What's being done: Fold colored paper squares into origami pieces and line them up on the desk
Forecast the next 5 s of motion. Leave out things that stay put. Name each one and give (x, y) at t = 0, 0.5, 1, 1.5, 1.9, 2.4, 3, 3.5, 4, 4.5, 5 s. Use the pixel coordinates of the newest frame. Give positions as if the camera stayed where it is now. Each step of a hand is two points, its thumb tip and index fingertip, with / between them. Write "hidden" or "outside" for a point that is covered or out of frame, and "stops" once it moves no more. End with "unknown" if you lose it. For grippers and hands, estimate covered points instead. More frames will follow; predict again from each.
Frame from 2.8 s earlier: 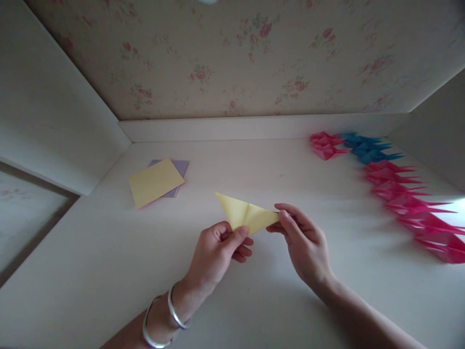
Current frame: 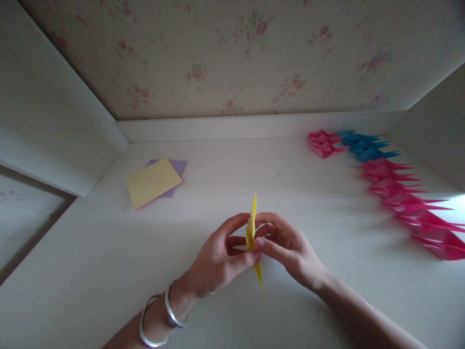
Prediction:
folded yellow origami paper: (253, 237) (254, 235) (265, 239) (269, 243) (269, 252) (259, 248) (254, 253) (251, 253) (254, 265) (245, 258) (247, 250)
left hand: (263, 253)/(257, 218) (253, 250)/(247, 211) (270, 265)/(259, 224) (250, 230)/(254, 234) (252, 235)/(258, 232) (250, 232)/(249, 226) (244, 228)/(244, 219) (242, 227)/(244, 232) (248, 233)/(251, 242) (238, 225)/(240, 235) (238, 221)/(235, 216)
right hand: (256, 240)/(251, 224) (267, 239)/(262, 224) (261, 234)/(266, 206) (267, 238)/(262, 225) (267, 240)/(264, 226) (262, 249)/(259, 217) (253, 232)/(248, 230) (255, 231)/(250, 241) (251, 237)/(255, 259) (252, 237)/(258, 258) (256, 239)/(245, 228)

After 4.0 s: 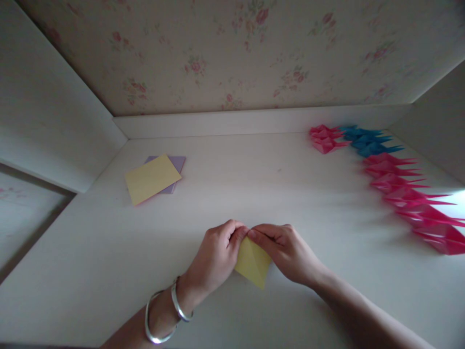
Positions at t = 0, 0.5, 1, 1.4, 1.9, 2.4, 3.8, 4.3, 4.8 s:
folded yellow origami paper: (253, 260) (243, 253) (246, 245) (253, 229) (258, 234) (255, 234) (255, 235) (250, 241) (249, 235)
left hand: (247, 228)/(250, 237) (236, 221)/(239, 230) (237, 217)/(234, 212) (244, 240)/(244, 215) (239, 236)/(243, 218) (241, 231)/(246, 221) (254, 244)/(258, 240) (251, 236)/(254, 248) (254, 236)/(252, 246)
right hand: (250, 232)/(254, 254) (250, 232)/(257, 253) (254, 234)/(244, 224) (269, 222)/(258, 214) (279, 249)/(263, 216) (272, 239)/(259, 221) (268, 235)/(263, 237) (260, 235)/(257, 244) (258, 229)/(251, 235)

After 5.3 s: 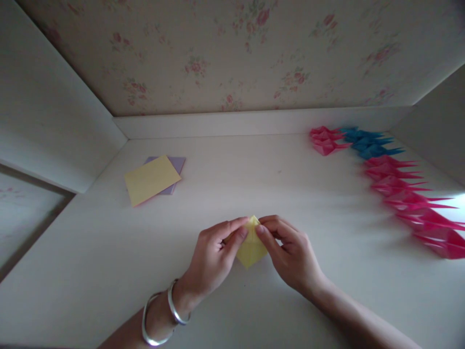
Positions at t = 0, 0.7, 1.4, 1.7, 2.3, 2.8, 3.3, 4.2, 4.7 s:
folded yellow origami paper: (251, 244) (251, 245) (252, 252) (251, 256) (252, 255) (253, 253) (246, 244) (247, 240) (257, 250)
left hand: (246, 231)/(251, 220) (247, 234)/(253, 224) (249, 236)/(254, 225) (251, 238)/(255, 229) (258, 248)/(265, 234) (259, 250)/(255, 257) (254, 241)/(249, 246) (247, 227)/(248, 244) (247, 230)/(253, 257)
right hand: (259, 228)/(256, 237) (259, 230)/(257, 237) (257, 229)/(260, 233) (255, 229)/(249, 227) (255, 230)/(247, 235) (256, 227)/(249, 231) (248, 236)/(243, 235) (253, 226)/(245, 233) (258, 221)/(257, 238)

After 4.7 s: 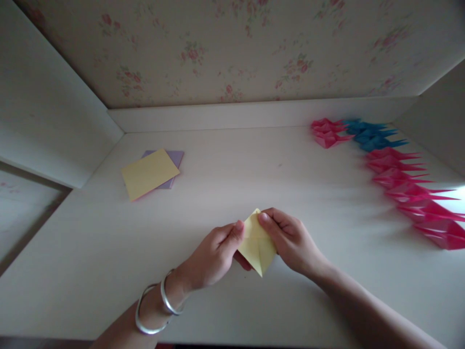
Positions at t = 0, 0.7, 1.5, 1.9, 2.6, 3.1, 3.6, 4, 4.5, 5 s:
folded yellow origami paper: (257, 242) (260, 246) (266, 242) (265, 263) (247, 222) (254, 237) (258, 247) (261, 244) (258, 243) (257, 238)
left hand: (247, 222)/(253, 249) (252, 228)/(245, 255) (230, 217)/(241, 220) (254, 252)/(269, 247) (244, 220)/(245, 228) (241, 231)/(251, 219) (245, 248)/(268, 241) (256, 239)/(266, 233) (254, 232)/(261, 227) (256, 236)/(258, 228)
right hand: (258, 214)/(257, 231) (258, 215)/(257, 230) (268, 208)/(265, 221) (253, 227)/(246, 220) (259, 222)/(257, 238) (276, 228)/(267, 227) (271, 232)/(265, 234) (268, 226)/(264, 232) (263, 222)/(260, 229) (264, 220)/(252, 216)

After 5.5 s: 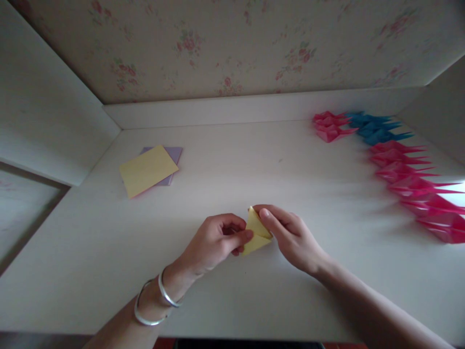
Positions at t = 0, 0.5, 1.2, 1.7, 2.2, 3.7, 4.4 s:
folded yellow origami paper: (256, 232) (248, 216) (247, 239) (245, 227) (249, 224) (252, 231) (254, 227)
left hand: (258, 233)/(252, 236) (249, 221)/(243, 211) (249, 224)/(254, 226) (237, 213)/(239, 219) (243, 221)/(244, 217) (247, 222)/(252, 229) (246, 219)/(247, 227)
right hand: (260, 211)/(250, 221) (256, 217)/(250, 208) (248, 224)/(266, 230) (254, 222)/(251, 215) (256, 213)/(252, 213) (257, 206)/(256, 222) (255, 213)/(255, 230)

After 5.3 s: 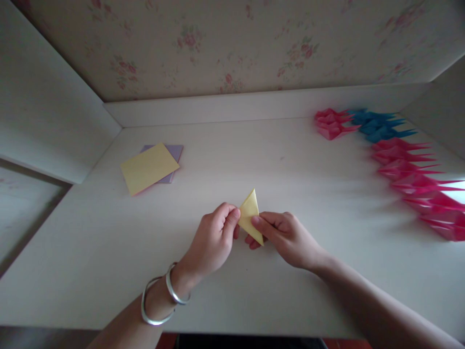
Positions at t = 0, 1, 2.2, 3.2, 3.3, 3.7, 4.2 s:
folded yellow origami paper: (251, 216) (248, 212) (251, 220) (258, 221) (260, 220) (256, 228) (262, 232)
left hand: (241, 211)/(238, 229) (237, 206)/(239, 220) (241, 215)/(252, 206) (257, 231)/(264, 209) (258, 230)/(264, 210) (250, 211)/(250, 207) (253, 218)/(254, 215)
right hand: (252, 216)/(249, 240) (253, 220)/(251, 240) (254, 230)/(249, 238) (264, 222)/(252, 213) (266, 221)/(253, 213) (261, 228)/(248, 220) (269, 223)/(257, 218)

